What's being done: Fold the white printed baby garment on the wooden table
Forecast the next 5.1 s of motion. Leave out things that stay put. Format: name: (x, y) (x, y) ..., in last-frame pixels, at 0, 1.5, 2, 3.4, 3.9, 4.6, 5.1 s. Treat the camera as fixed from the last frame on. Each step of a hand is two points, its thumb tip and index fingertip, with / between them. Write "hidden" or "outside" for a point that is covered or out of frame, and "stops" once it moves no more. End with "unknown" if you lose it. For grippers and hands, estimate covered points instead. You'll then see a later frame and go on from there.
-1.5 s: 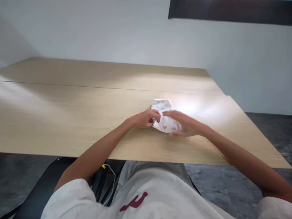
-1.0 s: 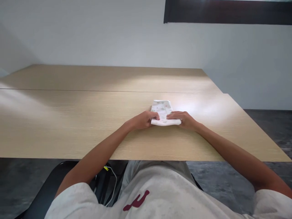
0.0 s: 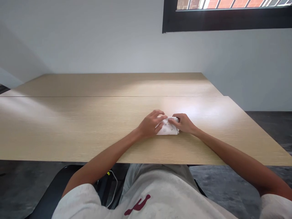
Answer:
white printed baby pants: (167, 127) (163, 125) (166, 130) (163, 131) (159, 131) (162, 143) (162, 88)
left hand: (163, 123)/(168, 118) (158, 124)/(157, 120) (160, 127)/(161, 124) (159, 123)/(158, 124) (159, 123)/(159, 123) (151, 135)/(145, 131) (147, 68)/(147, 69)
right hand: (170, 119)/(175, 124) (171, 125)/(170, 120) (173, 133)/(170, 124) (169, 126)/(168, 120) (168, 129)/(165, 124) (176, 134)/(183, 133) (183, 68)/(184, 67)

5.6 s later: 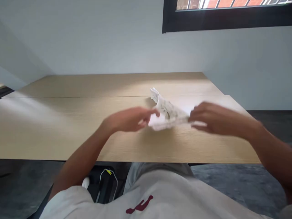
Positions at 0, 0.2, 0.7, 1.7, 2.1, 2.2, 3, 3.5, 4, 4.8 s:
white printed baby pants: (166, 113) (167, 131) (167, 132) (170, 125) (152, 119) (150, 117) (149, 119) (150, 127) (152, 125) (158, 129)
left hand: (146, 122)/(158, 118) (152, 140)/(158, 143) (161, 128)/(160, 115) (166, 145)/(176, 141) (149, 122)/(142, 126) (150, 120)/(144, 122) (144, 113)/(142, 107) (148, 135)/(155, 116) (146, 138)/(157, 118) (154, 145)/(165, 124)
right hand: (190, 127)/(187, 127) (196, 161)/(180, 155) (160, 124)/(158, 119) (182, 111)/(183, 106) (180, 114)/(182, 109) (179, 116)/(181, 112) (181, 112)/(180, 112) (180, 112)/(178, 109) (180, 112)/(178, 110) (175, 117)/(169, 111)

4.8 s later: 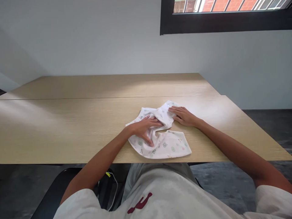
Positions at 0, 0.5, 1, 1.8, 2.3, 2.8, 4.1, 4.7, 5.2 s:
white printed baby pants: (157, 130) (154, 124) (154, 120) (152, 116) (151, 113) (147, 109) stops
left hand: (153, 145)/(164, 125) (151, 125)/(144, 110) (147, 123)/(145, 109) (128, 127)/(131, 125) (123, 114)/(123, 113) (127, 113)/(127, 102) (139, 119)/(142, 112) outside unknown
right hand: (174, 117)/(168, 111) (171, 127)/(166, 113) (178, 121)/(175, 110) (183, 130)/(178, 128) (184, 117)/(184, 118) (168, 94)/(169, 94) (170, 98)/(168, 99) stops

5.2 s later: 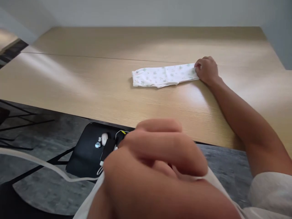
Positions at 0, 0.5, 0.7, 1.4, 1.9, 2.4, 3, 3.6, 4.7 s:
white printed baby pants: (165, 75) (165, 75) (165, 75) (165, 75) (164, 75) (180, 80) (187, 83) (181, 82) (181, 95)
right hand: (196, 66)/(193, 68) (195, 66)/(193, 68) (196, 66)/(192, 69) (197, 67)/(191, 69) (193, 68)/(192, 69) (214, 78)/(212, 78) (214, 77)/(222, 75) (214, 79)/(215, 75) (200, 86)/(199, 88)

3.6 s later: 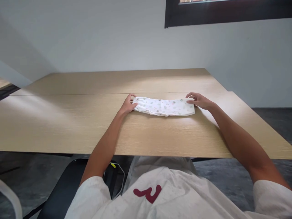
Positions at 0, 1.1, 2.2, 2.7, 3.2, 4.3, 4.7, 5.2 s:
white printed baby pants: (163, 107) (166, 117) (160, 125) (167, 117) (165, 118) (158, 115) stops
left hand: (138, 104)/(137, 97) (162, 120)/(158, 113) (153, 111)/(151, 115) (152, 105)/(152, 103) (152, 118)/(161, 117) (153, 111)/(150, 98) (154, 121)/(155, 113) (154, 119)/(153, 118)
right hand: (187, 103)/(187, 100) (177, 109)/(177, 110) (170, 114)/(171, 116) (171, 107)/(172, 104) (168, 118)/(164, 115) (168, 114)/(167, 112) (165, 119)/(163, 112) (165, 117)/(165, 115)

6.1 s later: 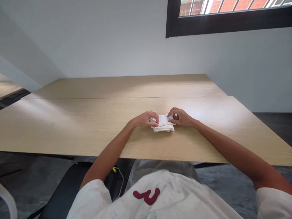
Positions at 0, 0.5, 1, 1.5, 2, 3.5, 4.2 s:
white printed baby pants: (163, 123) (163, 123) (162, 118) (165, 113) (164, 115) (156, 116) (159, 112)
left hand: (159, 126)/(159, 126) (156, 136)/(161, 124) (157, 120)/(160, 115) (162, 122)/(165, 121) (165, 124)/(161, 123) (142, 118)/(148, 105) (138, 128)/(142, 125)
right hand: (169, 121)/(168, 118) (167, 128)/(170, 129) (166, 124)/(166, 124) (168, 117)/(168, 118) (167, 113)/(169, 117) (179, 117)/(179, 114) (191, 115)/(184, 115)

